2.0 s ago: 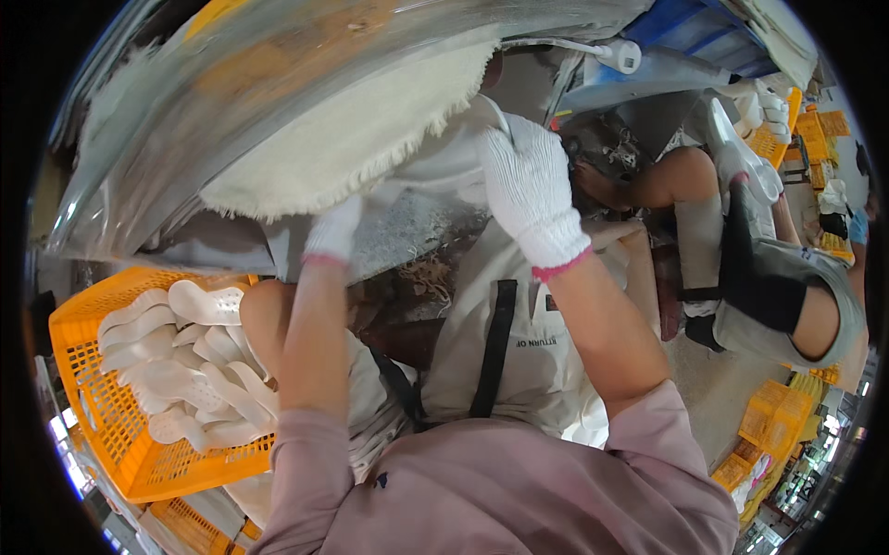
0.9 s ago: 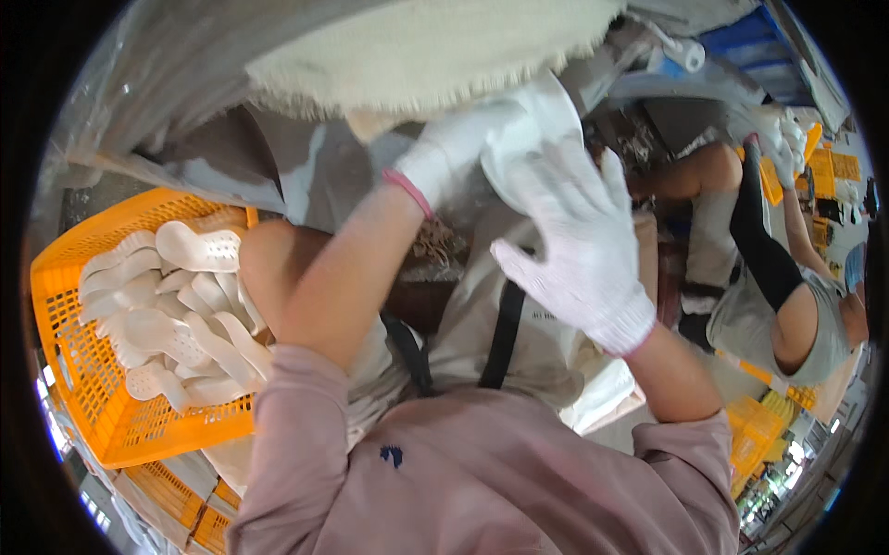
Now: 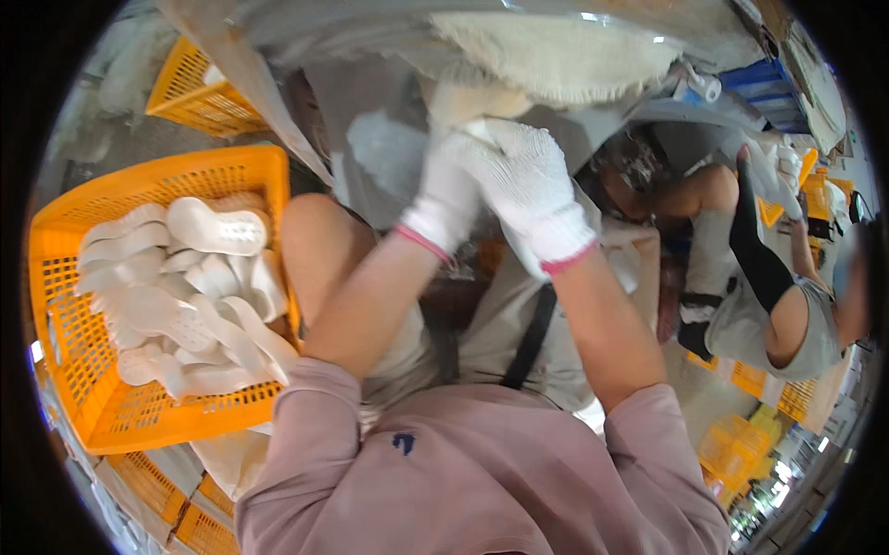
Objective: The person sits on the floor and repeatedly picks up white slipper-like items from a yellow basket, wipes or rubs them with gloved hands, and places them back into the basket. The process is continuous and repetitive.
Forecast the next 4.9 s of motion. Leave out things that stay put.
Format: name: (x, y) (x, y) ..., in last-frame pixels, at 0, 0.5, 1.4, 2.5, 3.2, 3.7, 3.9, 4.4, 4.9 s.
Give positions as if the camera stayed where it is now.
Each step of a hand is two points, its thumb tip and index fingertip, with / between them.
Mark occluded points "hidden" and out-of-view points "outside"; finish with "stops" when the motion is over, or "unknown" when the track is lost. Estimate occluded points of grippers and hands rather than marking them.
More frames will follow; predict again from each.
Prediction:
white shoe sole: (503, 187) (495, 211) (504, 210) (650, 306) hidden hidden hidden hidden hidden
lined yellow crate of soles: (628, 277) (628, 277) (628, 277) (628, 277) (630, 342) (608, 466) (598, 496) hidden hidden
yellow crate with cloth liner: (231, 461) (231, 461) (231, 461) hidden hidden hidden hidden (274, 469) (322, 466)
left hand: (484, 116)/(509, 118) (444, 112)/(494, 120) (471, 133)/(486, 125) (506, 184)/(506, 192) (424, 211)/(417, 216) (429, 201)/(417, 198) (347, 229)/(340, 213) (301, 399)/(286, 417) (387, 454)/(388, 452)
right hand: (458, 155)/(461, 155) (475, 271)/(502, 211) (469, 218)/(490, 172) (620, 335)/(613, 335) (560, 225)/(558, 226) (551, 406)/(553, 408) (537, 429)/(540, 431) (612, 201)/(609, 188) (624, 278)/(621, 266)

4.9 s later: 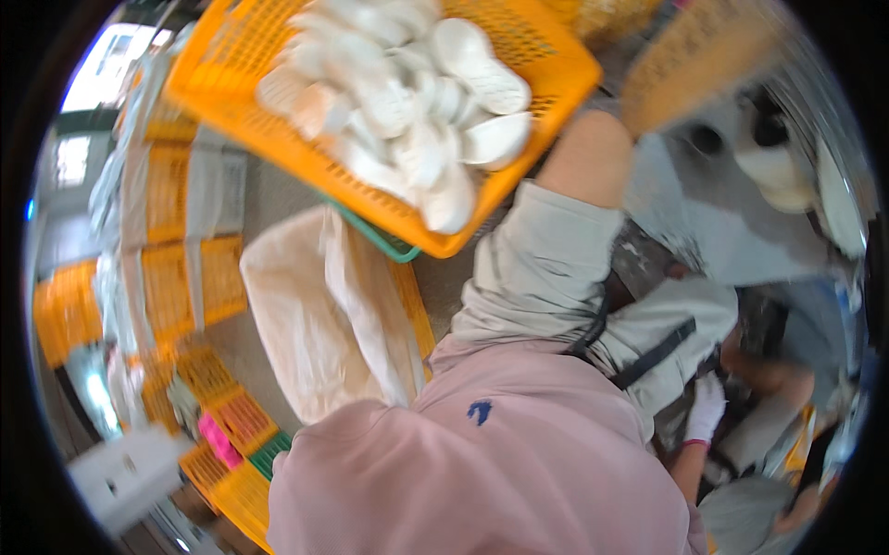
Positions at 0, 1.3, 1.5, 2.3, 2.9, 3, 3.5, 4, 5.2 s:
white shoe sole: (481, 67) (481, 67) (481, 67) (481, 67) (486, 9) (444, 36) (766, 309) (706, 234) (715, 243)
yellow crate with cloth liner: (338, 312) (452, 435) (507, 459) (701, 399) (716, 380) stops
left hand: (398, 353)/(397, 353) (581, 336)/(573, 335) (561, 306)/(552, 306) (466, 177)/(463, 174) (473, 21)/(475, 3) (508, 54)/(508, 35) (759, 236)/(762, 245) (716, 221)/(711, 210) (732, 174)/(750, 215)
right hand: (692, 390)/(697, 380) (477, 481)/(481, 454) (560, 459)/(559, 439) (680, 363)/(674, 352) (711, 364)/(713, 358) (703, 336)/(715, 319) (764, 346)/(779, 335) (780, 226)/(780, 224) (704, 280)/(726, 249)

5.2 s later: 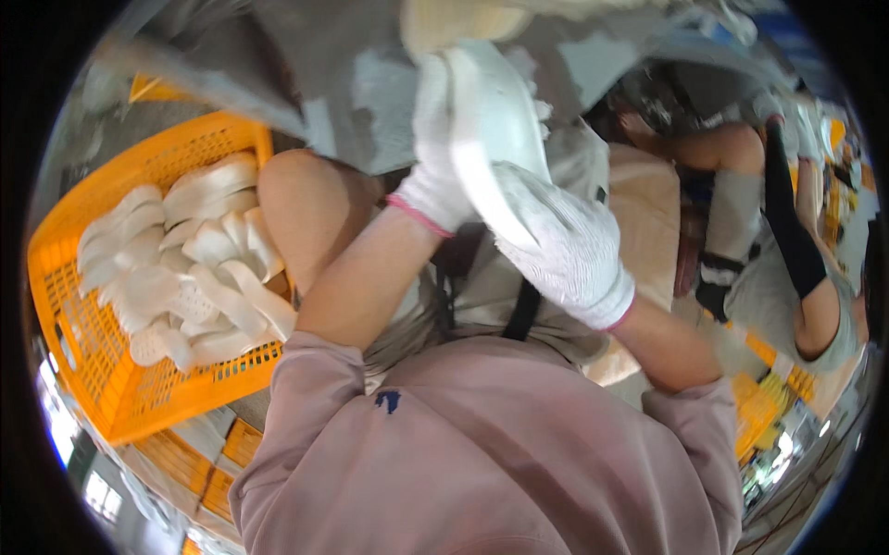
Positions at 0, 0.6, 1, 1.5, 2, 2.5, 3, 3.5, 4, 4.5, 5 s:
white shoe sole: (496, 139) (505, 129) (474, 118) (466, 96) (480, 123) (530, 161) (642, 289) hidden hidden hidden hidden
white shoe sole: (264, 241) (264, 241) (264, 241) (264, 241) (264, 241) (264, 241) (259, 237) (574, 178) (539, 49) (606, 74) (547, 124)
left hand: (446, 50)/(516, 59) (467, 57)/(493, 51) (417, 33)/(479, 44) (431, 46)/(465, 50) (440, 52)/(472, 51) (438, 62)/(476, 54) (268, 239)/(259, 237) (545, 213)/(531, 177) (481, 33)/(478, 28) (563, 35)/(555, 40) (560, 80)/(544, 85)
right hand: (513, 198)/(503, 148) (451, 110)/(470, 84) (457, 189)/(474, 134) (436, 124)/(474, 75) (477, 182)/(491, 134) (567, 215)/(566, 182) (645, 247)/(659, 220) (629, 254)/(629, 223) (601, 70)/(596, 62) (632, 84)/(661, 62) (576, 31)/(586, 32)

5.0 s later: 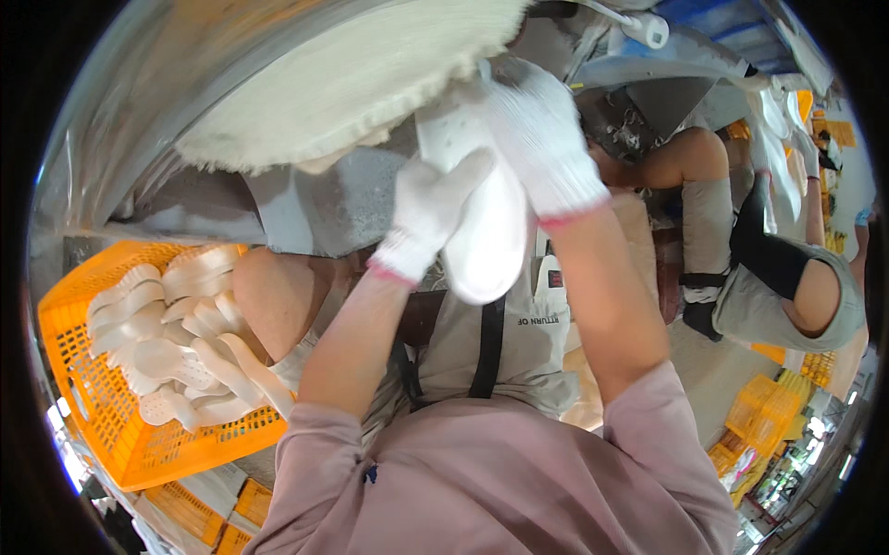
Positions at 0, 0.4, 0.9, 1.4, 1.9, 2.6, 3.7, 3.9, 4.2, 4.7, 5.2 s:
white shoe sole: (475, 194) (408, 227) (379, 176) (383, 218) (374, 171) (388, 213) (365, 215) (399, 241) (386, 227) (371, 215) (434, 240)
left hand: (474, 150)/(467, 155) (372, 141)/(440, 137) (396, 149)/(403, 131) (362, 130)/(405, 121) (353, 128)/(382, 116) (390, 138)/(404, 129) (339, 127)/(351, 118) (366, 155)/(386, 149) (348, 131)/(373, 129) (365, 143)/(364, 136) (370, 148)/(408, 141)
right hand: (475, 99)/(497, 91) (449, 271)/(417, 228) (376, 192)/(383, 161) (374, 285)/(376, 240) (363, 228)/(383, 185) (391, 265)/(396, 221) (383, 289)/(388, 264) (403, 304)/(411, 277) (398, 299)/(405, 270) (389, 296)/(383, 266) (447, 272)/(462, 220)

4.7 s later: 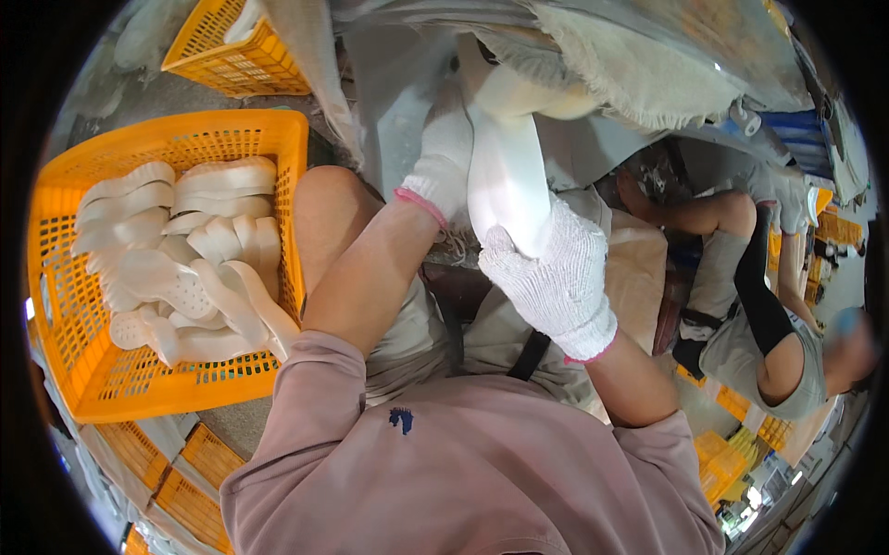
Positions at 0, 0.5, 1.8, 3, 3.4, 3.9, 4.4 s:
white shoe sole: (507, 173) (544, 215) hidden hidden hidden hidden hidden
white shoe sole: hidden hidden (577, 249) (606, 114) (556, 194) (521, 194) (523, 146)
left hand: (474, 106)/(468, 100) (487, 113)/(516, 120) (542, 206)/(541, 201) (567, 83)/(561, 86) (555, 164)/(547, 148) (478, 99)/(546, 117) (508, 107)/(518, 103)
right hand: (507, 255)/(510, 225) (540, 250)/(557, 208) (647, 293)/(639, 280) (646, 144)/(666, 129) (609, 109)/(616, 108) (537, 255)/(532, 209) (510, 181)/(524, 163)

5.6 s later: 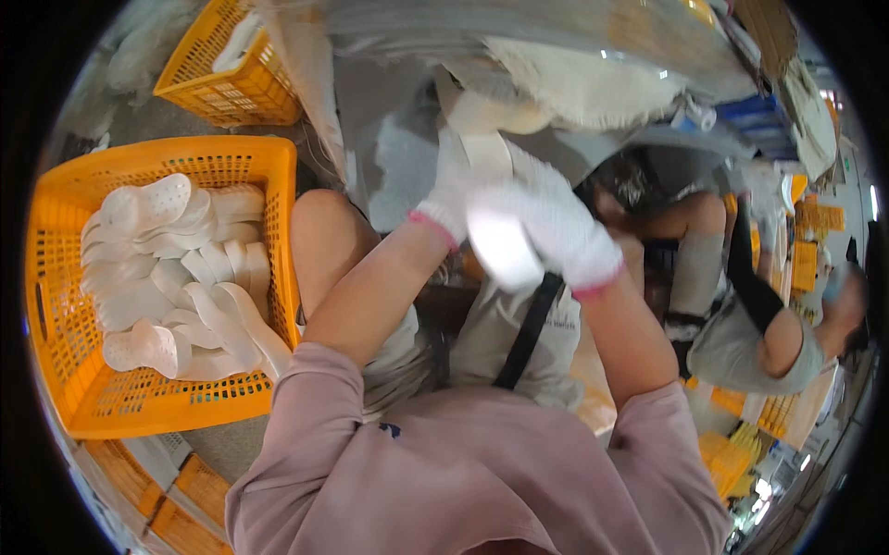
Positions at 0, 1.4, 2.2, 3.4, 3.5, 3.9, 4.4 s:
white shoe sole: (495, 205) (490, 175) (526, 217) hidden hidden hidden hidden
stack of white shoe soles: (146, 205) (146, 205) (146, 205) (169, 199) (182, 206) (208, 389) (289, 333)
left hand: (472, 116)/(494, 112) (445, 117)/(475, 120) (460, 132)/(495, 125) (130, 214)/(126, 214) (138, 228)/(138, 222) (163, 359)/(178, 369) (69, 262)/(64, 248)
right hand: (473, 241)/(474, 189) (487, 224)/(505, 206) (556, 266)/(550, 236) (631, 299)/(640, 288) (612, 286)/(618, 269) (275, 384)/(203, 311) (391, 276)/(370, 228)

